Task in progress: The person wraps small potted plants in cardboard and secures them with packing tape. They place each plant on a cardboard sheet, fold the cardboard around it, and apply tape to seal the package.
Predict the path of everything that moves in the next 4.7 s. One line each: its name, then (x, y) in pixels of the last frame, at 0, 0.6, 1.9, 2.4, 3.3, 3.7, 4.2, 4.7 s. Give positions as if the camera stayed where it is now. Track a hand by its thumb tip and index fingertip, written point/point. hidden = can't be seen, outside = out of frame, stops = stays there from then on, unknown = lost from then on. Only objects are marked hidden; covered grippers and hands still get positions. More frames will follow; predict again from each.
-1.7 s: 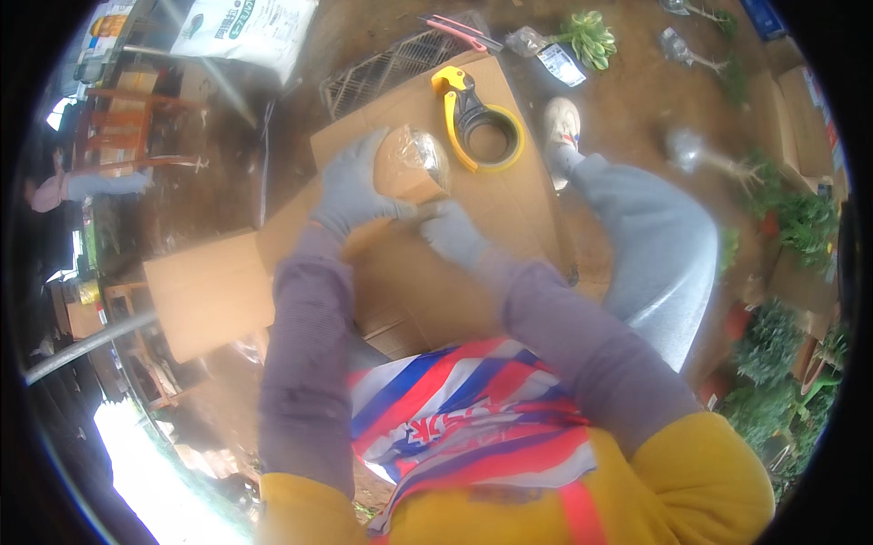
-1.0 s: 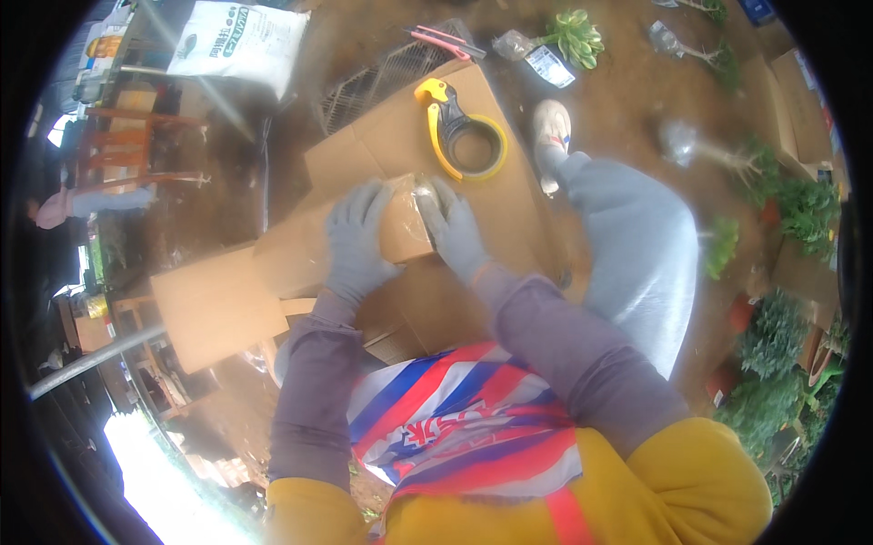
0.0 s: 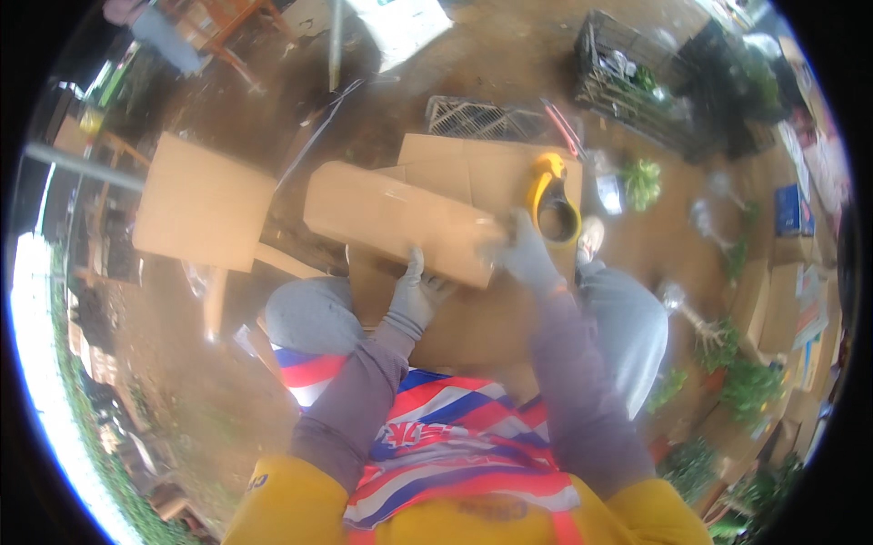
taped cardboard tube package: (398, 223) (389, 178) (505, 193) (439, 220) (405, 196) (395, 188) (437, 199) (418, 227)
left hand: (419, 257)/(434, 251) (400, 253)/(411, 226) (432, 249)/(447, 229) (414, 249)/(439, 242) (376, 244)/(399, 217) (408, 273)/(415, 233) (455, 303)/(438, 245) (454, 301)/(448, 267)
right hand: (481, 249)/(502, 210) (518, 268)/(516, 248) (535, 269)/(515, 257) (489, 272)/(498, 237) (473, 292)/(471, 229) (479, 278)/(484, 229) (471, 251)/(491, 206) (501, 287)/(500, 218)

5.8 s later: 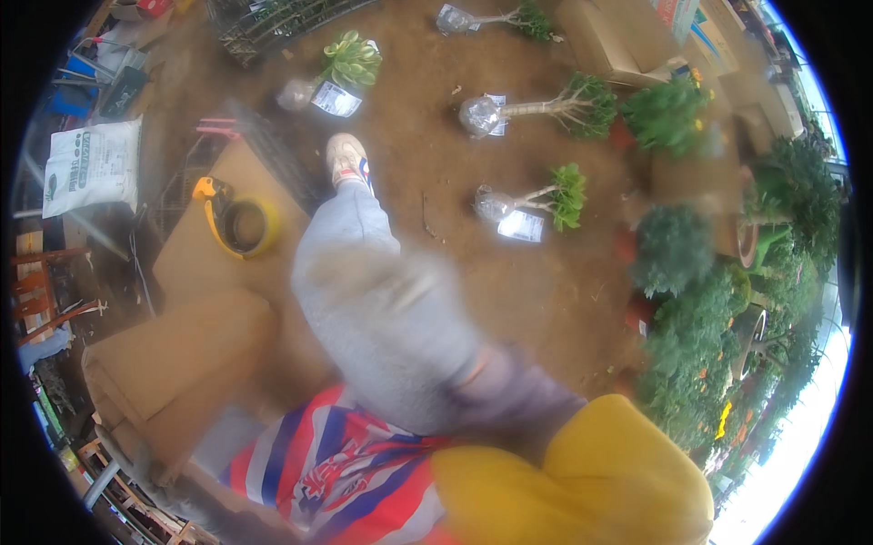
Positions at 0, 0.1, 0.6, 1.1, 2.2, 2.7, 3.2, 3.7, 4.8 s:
taped cardboard tube package: (177, 375) (177, 375) (159, 367) (159, 390) (171, 391) (155, 358) (106, 413) (155, 422) (214, 419)
white shipping label: (520, 226) (520, 228) (520, 231) (414, 129) (134, 476) (124, 441) (128, 445) (130, 447) (216, 440)
left hand: (141, 449)/(121, 435) (145, 452)/(123, 438) (139, 442)/(111, 424) (207, 461)/(146, 429) (206, 472)/(167, 461) (184, 457)/(147, 445) (91, 474)/(85, 474) (138, 425)/(136, 426) (232, 408)/(234, 414)
right hand: (367, 290)/(358, 260) (497, 213)/(494, 208) (537, 238)/(530, 235) (558, 173)/(495, 122) (157, 457)/(135, 436) (164, 414)/(149, 425) (165, 248)/(150, 237) (224, 226)/(222, 218) (240, 205)/(243, 194)

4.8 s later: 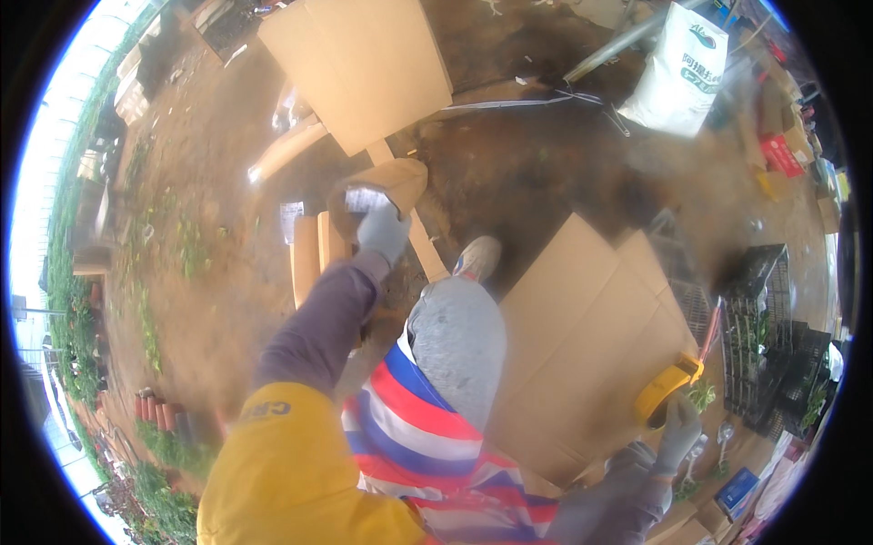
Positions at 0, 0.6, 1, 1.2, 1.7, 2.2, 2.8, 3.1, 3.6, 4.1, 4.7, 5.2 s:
taped cardboard tube package: (386, 188) (389, 231) (374, 196) (374, 196) (399, 242) (405, 215) stops
yellow tape dispenser: (666, 390) (666, 390) (666, 390) (666, 390) (666, 390) (666, 390) (658, 371) (674, 397) stops
small forked green plant with wrapped roots: (581, 531) (581, 531) (581, 531) (581, 531) (581, 531) (581, 531) (581, 531) (581, 531) (581, 531) (583, 531) (753, 491) (590, 363)
creased cardboard wrapping sheet: (580, 347) (580, 347) (580, 347) (580, 347) (580, 347) (580, 347) (555, 339) (568, 309) (579, 328) (574, 322) (575, 324) (574, 301)
left hand: (403, 226)/(391, 222) (423, 283)/(413, 289) (386, 232)/(380, 233) (390, 237)/(382, 239) (436, 307)/(433, 317) (356, 232)/(356, 225) (503, 425)/(543, 407) (492, 391)/(527, 382) (490, 401)/(534, 388) (487, 393)/(521, 381) (526, 406)/(546, 400) (536, 404)/(540, 399)
right hand: (675, 404)/(678, 398) (674, 407)/(676, 403) (671, 399)/(672, 394) (675, 399)/(676, 396) (674, 412)/(676, 408) (666, 448)/(673, 441) (629, 379)/(664, 369) (671, 405)/(686, 402) (569, 497)/(567, 488) (571, 507)/(571, 501) (669, 521)/(685, 505) (577, 411)/(595, 385)

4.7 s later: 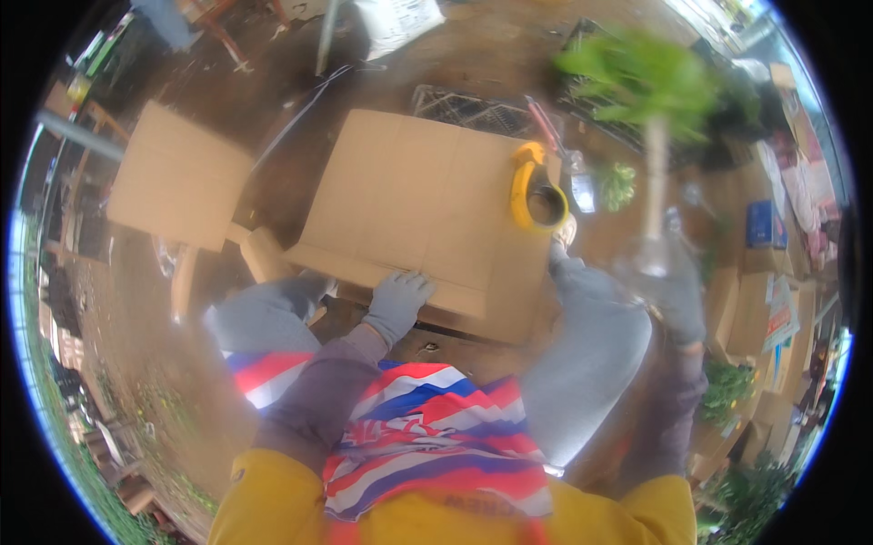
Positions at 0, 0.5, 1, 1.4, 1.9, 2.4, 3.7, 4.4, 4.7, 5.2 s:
small forked green plant with wrapped roots: (655, 150) (382, 222) (388, 228) (386, 230) (392, 222) (387, 228) (380, 190) (359, 180) (370, 223) (399, 221)
creased cardboard wrapping sheet: (416, 218) (397, 204) (409, 203) (413, 200) (413, 195) (404, 200) (435, 196) (413, 176) (388, 198) (420, 203)
left hand: (417, 301)/(431, 284) (420, 293)/(424, 287) (443, 287)/(441, 282) (451, 278)/(452, 271) (449, 264)/(456, 257) (445, 279)/(447, 272) (486, 279)/(488, 274) (485, 270)/(489, 263) (477, 267)/(481, 259) (455, 278)/(447, 266)
right hand: (625, 275)/(631, 249) (455, 270)/(458, 242) (461, 276)/(466, 234) (461, 273)/(457, 236) (489, 262)/(484, 232) (440, 238)/(444, 214) (348, 225)/(329, 210) (323, 230)/(317, 220) (341, 184)/(332, 156) (486, 276)/(496, 249)

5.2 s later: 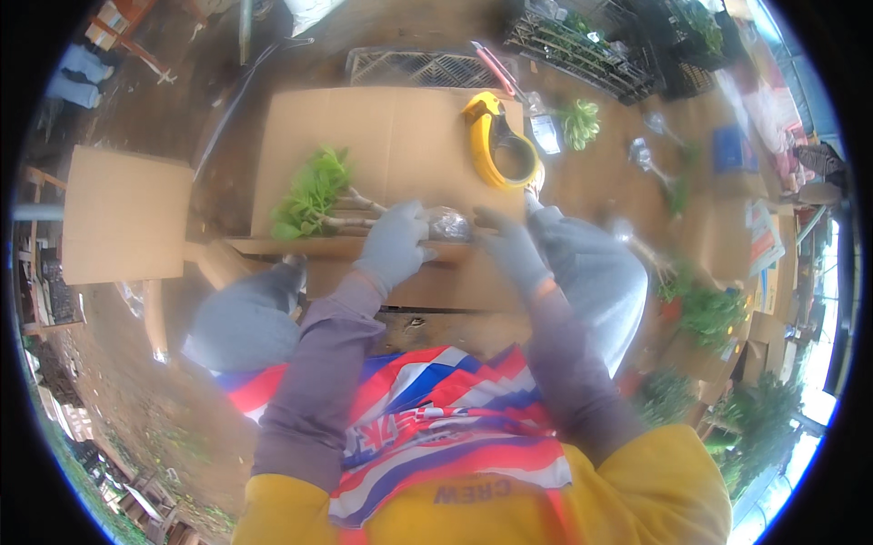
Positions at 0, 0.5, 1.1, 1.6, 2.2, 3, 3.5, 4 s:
yellow tape dispenser: (502, 146) (502, 146) (502, 146) (502, 146) (503, 144) (542, 229) (496, 248) (495, 126)
small forked green plant with wrapped roots: (357, 208) (361, 212) (346, 181) (344, 177) (336, 181) (337, 178) (332, 167) (333, 176)
creased cardboard wrapping sheet: (375, 177) (391, 171) (367, 176) (361, 183) (370, 193) stops
left hand: (430, 253)/(420, 241) (423, 252)/(416, 239) (437, 210)/(419, 202) (442, 185)/(428, 178) (439, 209)/(439, 191) (442, 203)/(441, 196) (436, 198)/(437, 189) (434, 202)/(436, 197)
right hand: (463, 244)/(468, 212) (451, 237)/(448, 204) (459, 239)/(457, 202) (467, 226)/(457, 188) (492, 188)/(498, 150) (553, 203)/(546, 188) (504, 250)/(520, 224) (502, 181)/(488, 164)

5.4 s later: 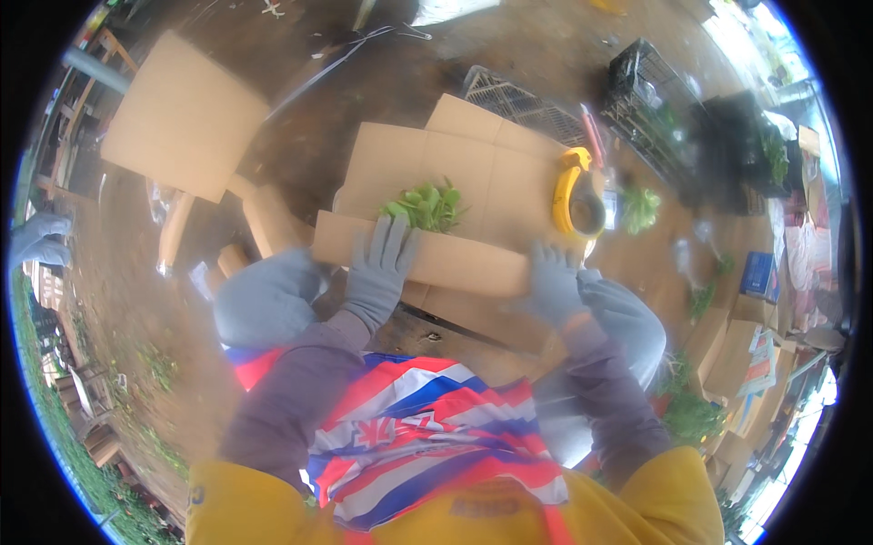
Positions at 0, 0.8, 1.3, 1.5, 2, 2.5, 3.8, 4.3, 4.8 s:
left hand: (406, 271)/(422, 236) (408, 272)/(423, 244) (420, 277)/(435, 244) (413, 276)/(433, 240) (413, 252)/(432, 219) (413, 230)/(436, 197) (411, 207)/(415, 171) (487, 209)/(471, 194) (508, 222)/(505, 219)
right hand: (513, 293)/(532, 244) (424, 199)/(435, 187) (426, 220)/(417, 221) (428, 223)/(423, 228) (427, 206)/(428, 212) (426, 197)/(427, 204) (521, 298)/(518, 247) (513, 296)/(513, 245) (512, 294)/(511, 249)

